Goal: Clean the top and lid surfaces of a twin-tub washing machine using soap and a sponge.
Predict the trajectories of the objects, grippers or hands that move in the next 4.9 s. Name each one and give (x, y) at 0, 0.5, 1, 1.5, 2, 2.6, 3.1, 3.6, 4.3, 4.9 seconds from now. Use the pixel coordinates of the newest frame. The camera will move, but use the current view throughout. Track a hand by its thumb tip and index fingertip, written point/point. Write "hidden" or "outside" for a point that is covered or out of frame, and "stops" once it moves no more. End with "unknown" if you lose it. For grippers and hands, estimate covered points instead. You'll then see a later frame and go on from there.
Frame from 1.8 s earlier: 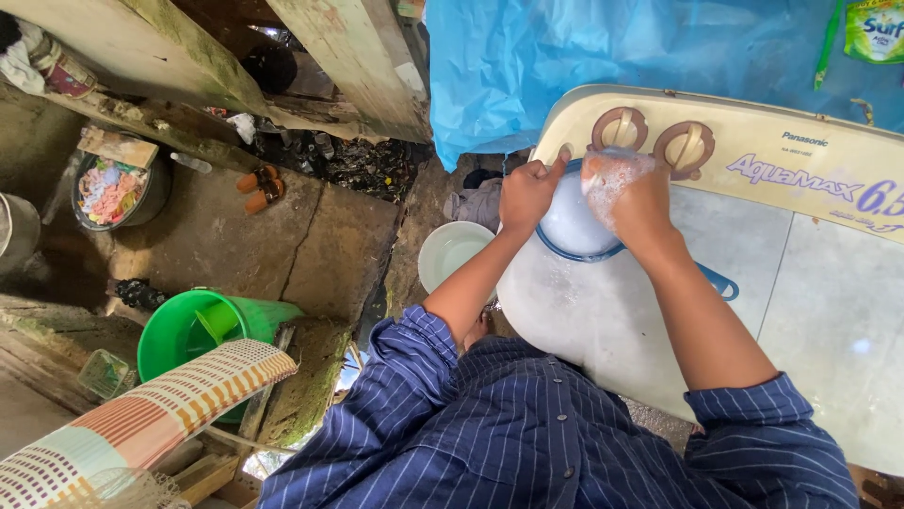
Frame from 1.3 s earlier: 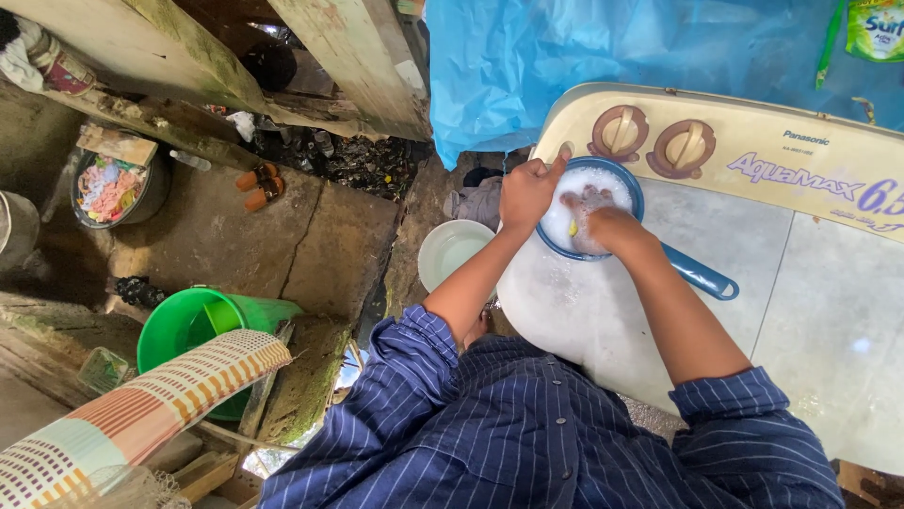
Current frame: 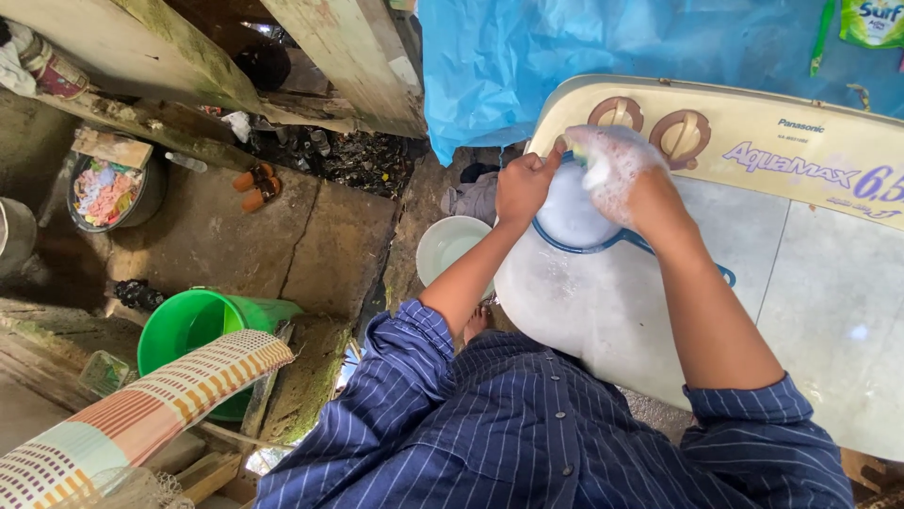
yellow and green sponge: (583, 148) (590, 151) (597, 152) (577, 182) hidden hidden hidden hidden hidden (569, 209)
left hand: (563, 149)/(539, 186) (563, 148)/(540, 185) (564, 149)/(539, 187) (563, 149)/(540, 185) (563, 154)/(539, 190) (565, 155)/(541, 191) (549, 161)/(537, 182) (560, 152)/(537, 190) stops
right hand: (594, 163)/(575, 135) (593, 162)/(567, 145) (592, 178)/(569, 164) (585, 188)/(567, 180) (575, 227)/(562, 198) (585, 226)/(588, 222) (588, 196)/(549, 167) (582, 184)/(572, 186) (582, 162)/(583, 164) (572, 223)/(556, 190)

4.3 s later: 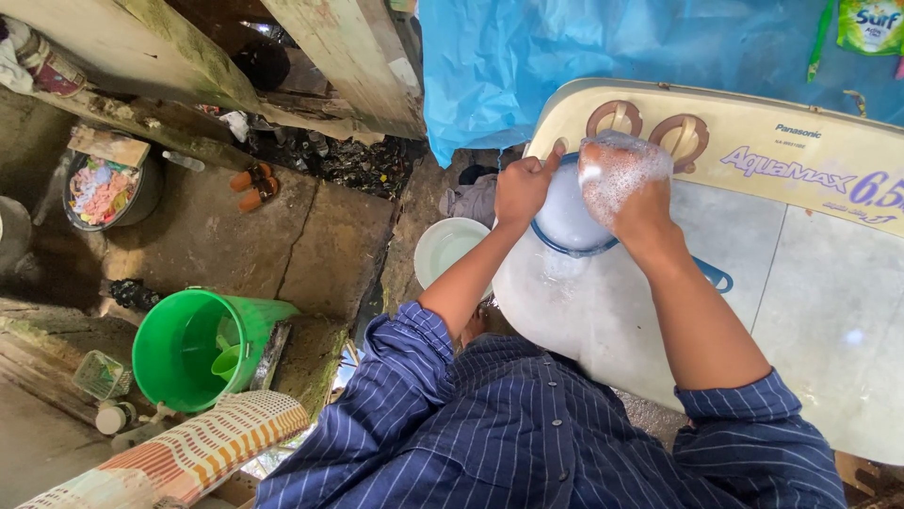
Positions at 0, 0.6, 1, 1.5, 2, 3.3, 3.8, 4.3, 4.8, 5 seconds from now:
blue plastic water dipper: (581, 206) (583, 207) (582, 205) (579, 205) (581, 204) (701, 232) (811, 263) (865, 274) (867, 280) (891, 293)
yellow and green sponge: hidden (571, 208) (643, 226) (775, 259) outside stops
left hand: (562, 151)/(537, 190) (563, 152)/(539, 190) (562, 151)/(537, 189) (559, 153)/(532, 191) (562, 152)/(536, 190) (688, 166)/(653, 201) (823, 195)/(773, 228) (880, 208)/(822, 241) (898, 216)/(837, 248) outside/(854, 257)
right hand: (586, 160)/(587, 162) (574, 222)/(559, 189) (575, 231)/(570, 212) (579, 218)/(578, 216) (601, 194)/(595, 177) (753, 234)/(771, 221) (863, 272)/(885, 266) outside outside outside

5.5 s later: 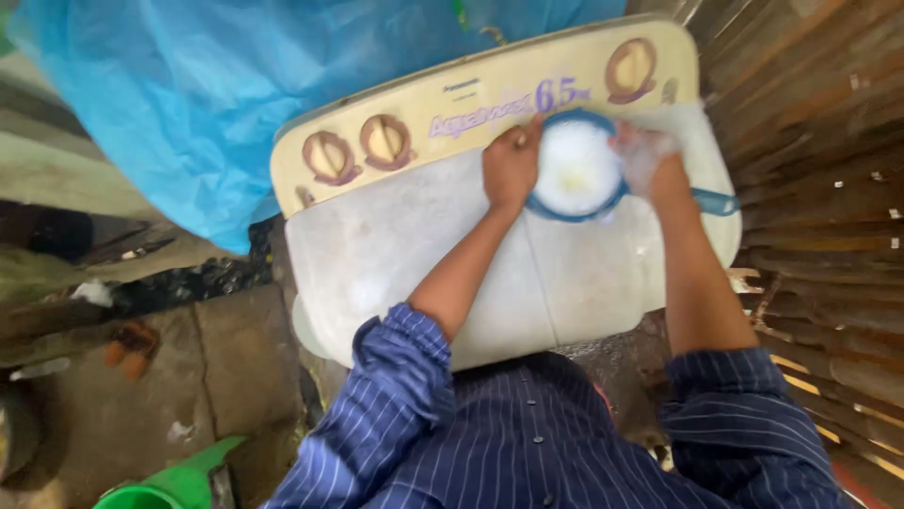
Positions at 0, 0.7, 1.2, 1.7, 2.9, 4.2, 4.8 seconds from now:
blue plastic water dipper: (578, 167) (556, 156) (558, 153) (537, 161) stops
yellow and green sponge: (573, 181) (573, 181) (573, 181) hidden (351, 178) (334, 234) (327, 249)
left hand: (540, 118)/(527, 151) (516, 108)/(505, 152) (514, 106)/(503, 151) (373, 217)/(364, 202) (363, 248)/(336, 230) (337, 256)/(296, 250) (329, 259)/(296, 248)
right hand: (608, 143)/(606, 132) (591, 136)/(592, 116) (596, 128)/(595, 111) (544, 176)/(541, 152) (380, 180)/(361, 159) (359, 241)/(337, 210) (357, 241)/(324, 230)

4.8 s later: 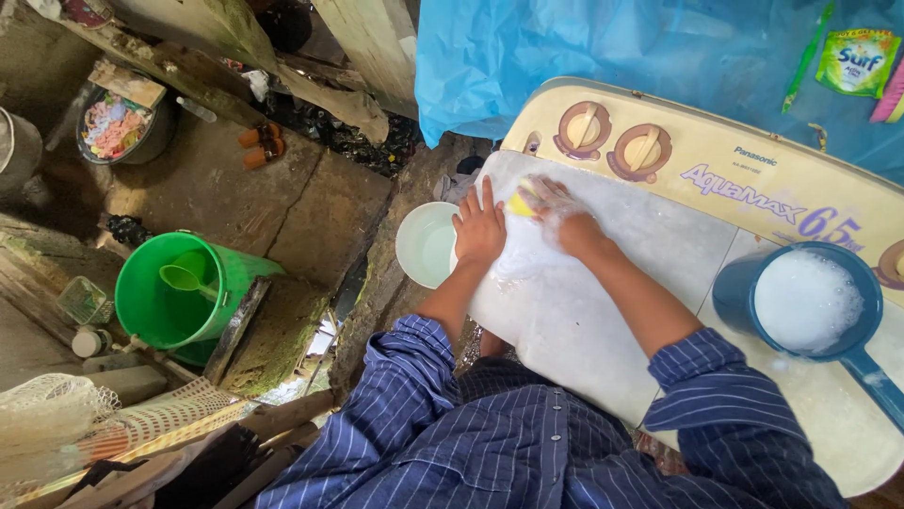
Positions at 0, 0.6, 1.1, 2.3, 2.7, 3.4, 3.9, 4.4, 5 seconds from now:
yellow and green sponge: (525, 202) (538, 179) (532, 180) (531, 151) (523, 155) (513, 157) (514, 146) (507, 165) (521, 158)
left hand: (501, 205)/(484, 175) (500, 204)/(483, 174) (506, 205)/(488, 175) (504, 226)/(472, 199) (508, 227)/(474, 200) (508, 225)/(476, 197) (509, 226)/(476, 198) (500, 228)/(474, 203) (500, 229)/(474, 205)
right hand: (539, 212)/(523, 182) (545, 195)/(533, 166) (540, 197)/(531, 168) (535, 168)/(528, 143) (528, 172)/(521, 150) (514, 170)/(510, 145) (516, 168)/(506, 143) (515, 185)/(506, 159) (530, 180)/(530, 144)

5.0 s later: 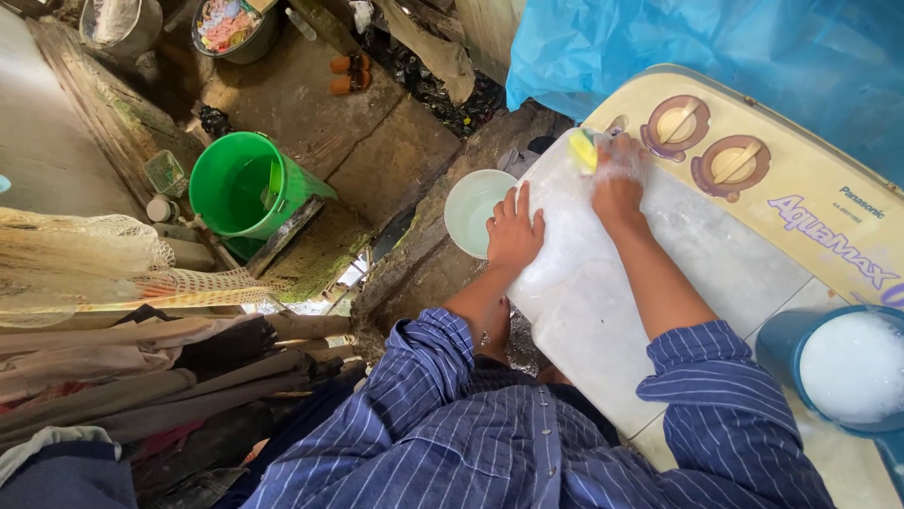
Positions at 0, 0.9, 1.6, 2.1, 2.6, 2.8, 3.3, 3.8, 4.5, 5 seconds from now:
yellow and green sponge: (585, 150) (596, 165) (556, 162) (556, 162) (560, 170) (584, 158) (579, 161) (594, 157) (558, 167) (561, 170)
right hand: (586, 175)/(598, 138) (587, 192)/(579, 158) (562, 187)/(550, 151) (562, 186)/(548, 151) (567, 198)/(555, 159) (580, 186)/(571, 150) (575, 192)/(566, 154) (579, 188)/(579, 148) (556, 197)/(555, 155) (561, 197)/(557, 157)

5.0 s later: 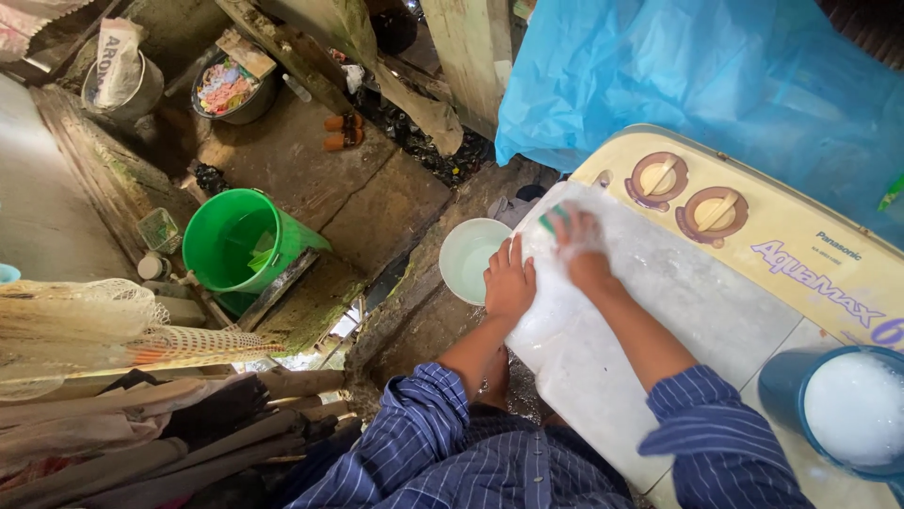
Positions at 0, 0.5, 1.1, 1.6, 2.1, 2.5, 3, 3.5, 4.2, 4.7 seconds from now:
yellow and green sponge: (557, 219) (566, 222) (566, 233) (557, 238) (541, 248) (547, 219) (565, 210) (593, 206) (603, 194) (590, 230)
left hand: (531, 261)/(517, 234) (531, 261)/(517, 234) (533, 260)/(519, 232) (526, 256)/(519, 232) (517, 252)/(514, 235) (510, 249)/(508, 231) (533, 286)/(512, 259) (543, 251)/(529, 226) (523, 266)/(519, 247) (515, 264)/(517, 249)
right hand: (558, 244)/(553, 208) (566, 249)/(561, 211) (571, 260)/(562, 222) (565, 262)/(551, 227) (549, 273)/(532, 240) (553, 242)/(543, 209) (565, 235)/(559, 200) (593, 233)/(586, 197) (595, 221)/(597, 184) (589, 259)/(580, 225)

